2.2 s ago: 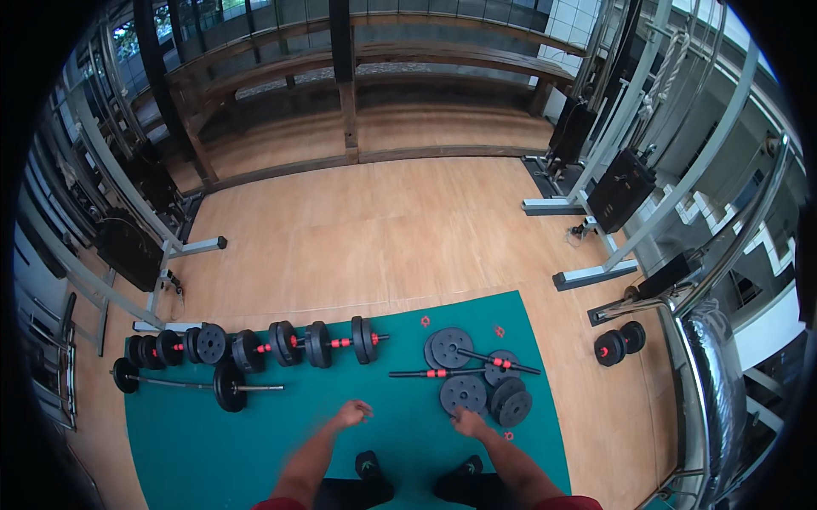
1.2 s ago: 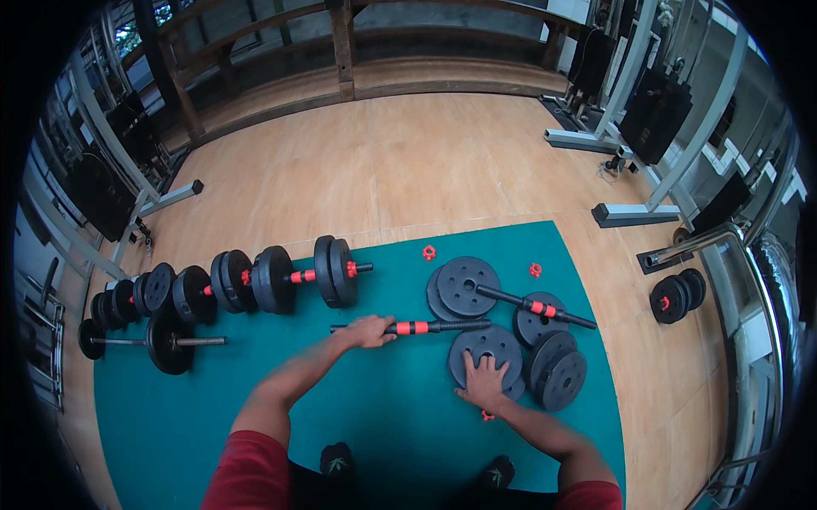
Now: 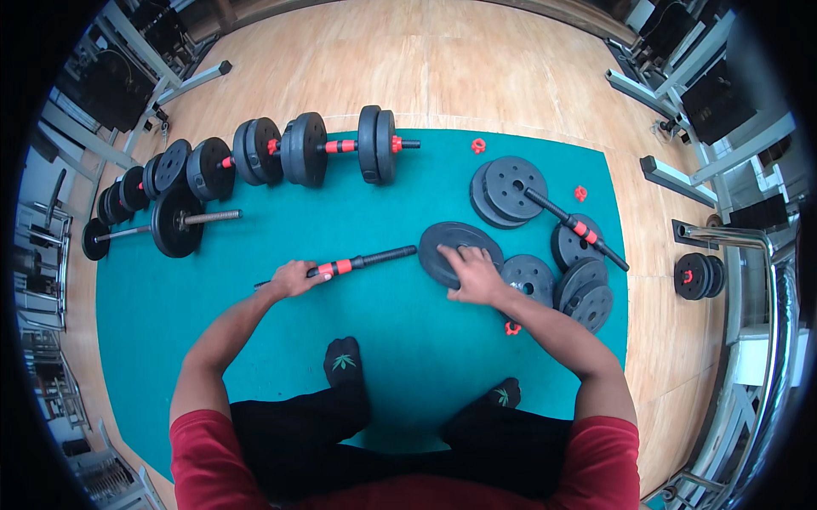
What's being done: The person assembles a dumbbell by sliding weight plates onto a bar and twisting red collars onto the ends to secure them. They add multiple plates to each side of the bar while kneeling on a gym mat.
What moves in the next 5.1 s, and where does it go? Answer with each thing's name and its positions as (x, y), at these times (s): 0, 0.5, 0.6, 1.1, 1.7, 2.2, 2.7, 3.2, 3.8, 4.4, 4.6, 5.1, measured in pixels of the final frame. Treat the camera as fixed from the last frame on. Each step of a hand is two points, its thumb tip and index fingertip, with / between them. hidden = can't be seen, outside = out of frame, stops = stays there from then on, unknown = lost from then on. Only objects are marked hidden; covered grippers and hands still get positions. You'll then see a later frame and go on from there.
black dumbbell bar with red grip: (336, 268) (331, 271) (333, 270) (319, 294) (352, 261) (362, 267) (364, 272) (362, 273) (346, 271) (352, 272) (351, 269) (357, 268)
large gray weight plate: (460, 254) (456, 258) (458, 259) (453, 250) (464, 227) (428, 247) (421, 256) (413, 256) (419, 256) (419, 257) (420, 258) (414, 262)
small gray weight plate: (526, 280) (526, 280) (526, 280) (526, 280) (526, 280) (526, 280) (526, 280) (522, 285) (494, 257) (453, 255) (445, 257) (429, 261)
left hand: (329, 278)/(314, 274) (327, 286)/(312, 280) (327, 286)/(316, 278) (317, 306)/(314, 292) (359, 266)/(348, 256) (371, 275)/(360, 263) (367, 275)/(365, 266) (362, 276)/(361, 267) (349, 277)/(348, 268) (352, 281)/(353, 272) (351, 279)/(350, 271) (357, 277)/(359, 269)
right hand: (454, 290)/(444, 245) (464, 305)/(449, 264) (463, 306)/(448, 265) (446, 288)/(441, 245) (475, 223)/(490, 207) (430, 252)/(450, 220) (458, 268)/(464, 244) (498, 315)/(521, 272) (490, 260)/(504, 237) (466, 245)/(476, 219) (455, 251)/(464, 223) (456, 261)/(451, 239)

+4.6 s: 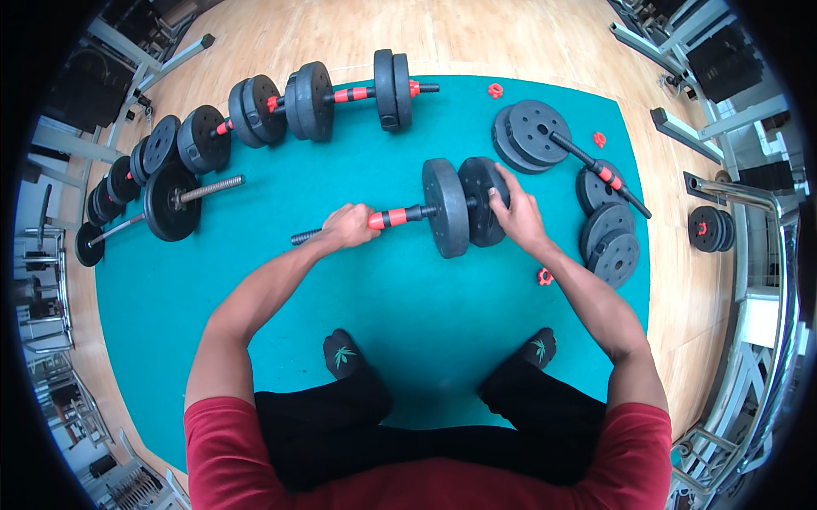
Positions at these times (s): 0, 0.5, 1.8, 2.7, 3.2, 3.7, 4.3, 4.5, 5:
black dumbbell bar with red grip: (387, 218) (394, 218) (393, 220) (388, 229) (388, 216) (390, 195) (387, 201) stops
large gray weight plate: (446, 208) (439, 212) (437, 213) (430, 224) (431, 211) (434, 185) (433, 195) stops
small gray weight plate: (484, 201) (461, 208) (459, 210) (453, 221) (454, 209) (456, 180) (455, 193) stops
red screw collar: (545, 277) (545, 277) (499, 204) (494, 219) (492, 206) (485, 174) (485, 191) stops
left hand: (372, 235)/(371, 227) (379, 233)/(380, 224) (382, 237)/(380, 228) (377, 244)/(376, 235) (377, 233)/(377, 223) (377, 213)/(377, 202) (374, 215)/(375, 206) (376, 213)/(378, 207) (377, 221)/(378, 212)
right hand: (490, 196)/(496, 167) (489, 208)/(481, 184) (504, 212)/(493, 188) (495, 213)/(489, 209) (518, 189)/(498, 221) (490, 198)/(493, 170) (495, 185)/(493, 177) (503, 170)/(497, 175) (506, 185)/(491, 188)

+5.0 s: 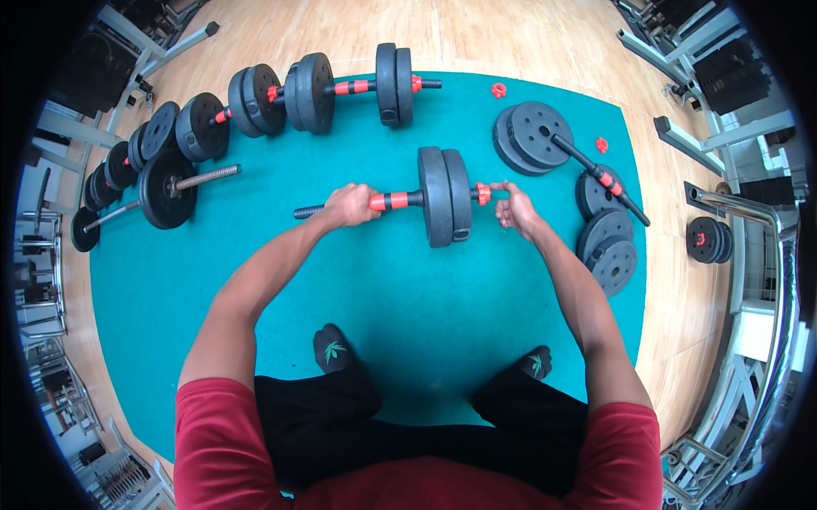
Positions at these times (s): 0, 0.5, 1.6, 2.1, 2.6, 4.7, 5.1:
black dumbbell bar with red grip: (388, 201) (387, 201) (390, 203) (387, 209) (385, 214) (390, 226) (381, 231)
large gray weight plate: (434, 196) (433, 196) (436, 199) (434, 201) (431, 206) (416, 214) (405, 217)
small gray weight plate: (457, 195) (456, 194) (460, 197) (458, 197) (454, 202) (439, 202) (432, 204)
red screw collar: (483, 194) (483, 191) (482, 197) (479, 193) (476, 197) (464, 190) (449, 198)
left hand: (373, 217)/(374, 208) (372, 217)/(373, 209) (375, 215)/(375, 209) (372, 221)/(372, 215) (372, 228)/(371, 221) (418, 223)/(413, 211) (413, 222)/(408, 211)
right hand: (504, 185)/(489, 187) (497, 201)/(486, 185) (484, 188)/(480, 188) (474, 186)/(471, 188) (469, 184)/(466, 182) (454, 190)/(460, 192) (456, 209)/(445, 191)

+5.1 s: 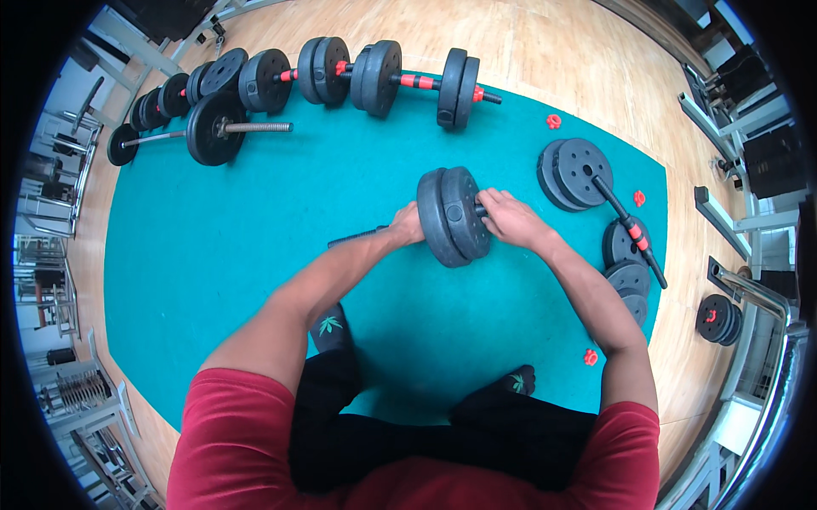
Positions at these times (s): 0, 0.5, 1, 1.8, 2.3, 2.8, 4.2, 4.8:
black dumbbell bar with red grip: (411, 224) (434, 217) (433, 224) (426, 223) (423, 225) (424, 223) (427, 214) (425, 210)
large gray weight plate: (437, 218) (479, 215) (478, 228) (471, 225) (469, 223) (471, 224) (471, 221) (471, 217)
small gray weight plate: (466, 213) (507, 214) (504, 230) (495, 225) stops
red screw collar: (484, 209) hidden hidden (513, 223) stops
left hand: (444, 224)/(441, 213) (456, 230)/(442, 220) (452, 240)/(440, 230) (450, 238)/(439, 229) (448, 236)/(437, 229) (448, 236)/(439, 228) (445, 229)/(439, 220) (444, 225)/(439, 209)
right hand: (488, 221)/(482, 202) (510, 223)/(502, 207) (502, 247)/(502, 230) (508, 229)/(508, 219) (507, 219)/(507, 217) (505, 211)/(503, 218) (502, 209)/(502, 222) (506, 219)/(500, 221)

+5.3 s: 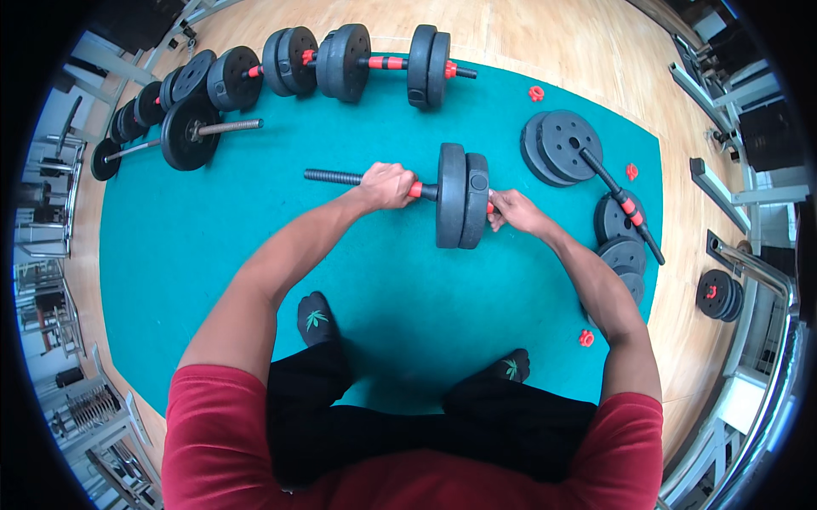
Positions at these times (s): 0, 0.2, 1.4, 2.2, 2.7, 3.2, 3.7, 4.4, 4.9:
left hand: (407, 198)/(401, 189) (405, 194)/(407, 177) (413, 206)/(406, 199) (417, 197)/(409, 181) (417, 202)/(411, 190) (416, 198)/(418, 180) (417, 197)/(425, 175) (418, 200)/(411, 190) (420, 204)/(415, 197)
right hand: (484, 192)/(482, 212) (480, 191)/(478, 214) (483, 209)/(484, 190) (485, 212)/(485, 187) (488, 192)/(487, 189) (486, 196)/(484, 196) (484, 200)/(484, 192) (482, 208)/(482, 199) (485, 221)/(482, 208)

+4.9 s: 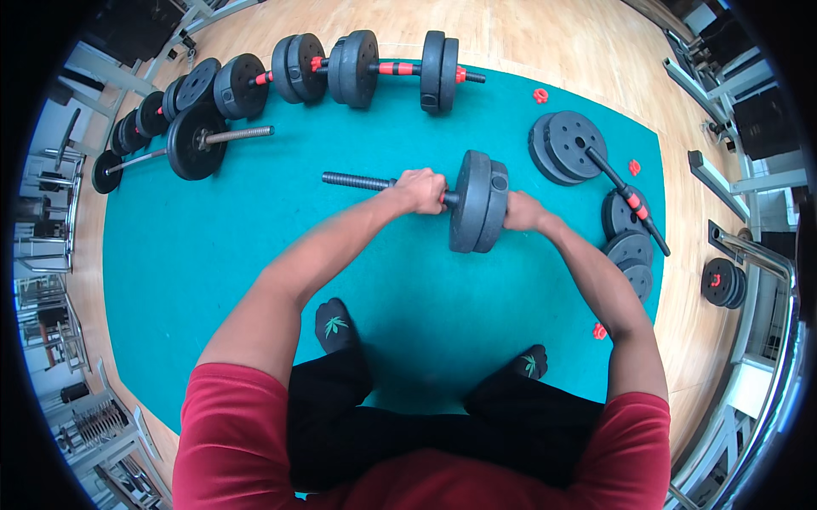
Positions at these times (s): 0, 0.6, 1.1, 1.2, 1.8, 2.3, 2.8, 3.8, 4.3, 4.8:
black dumbbell bar with red grip: (420, 193) (419, 185) (427, 178) (418, 181) (416, 193) (418, 195) (436, 210) (495, 214) stops
large gray weight plate: (468, 201) (463, 191) (474, 187) (463, 189) (455, 196) (459, 199) (459, 195) stops
small gray weight plate: (493, 207) (487, 195) (497, 194) (486, 195) (478, 199) (481, 201) (484, 186) (436, 177) stops
red screw collar: hidden hidden hidden hidden (492, 201) hidden hidden (420, 181) stops
left hand: (439, 207)/(433, 201) (432, 193)/(430, 188) (440, 195)/(436, 184) (440, 199)/(435, 186) (434, 200)/(433, 198) (434, 206)/(432, 199) (444, 213)/(436, 213) (517, 224)/(523, 201) (494, 237)/(494, 213) (503, 222)/(502, 218)
right hand: (501, 222)/(497, 209) (499, 204)/(501, 196) (497, 209)/(494, 193) (495, 207)/(497, 183) (499, 202)/(498, 192) (498, 206)/(498, 194) (511, 190)/(509, 162) (531, 234)/(530, 221) (538, 246)/(548, 226) (596, 287)/(634, 284)

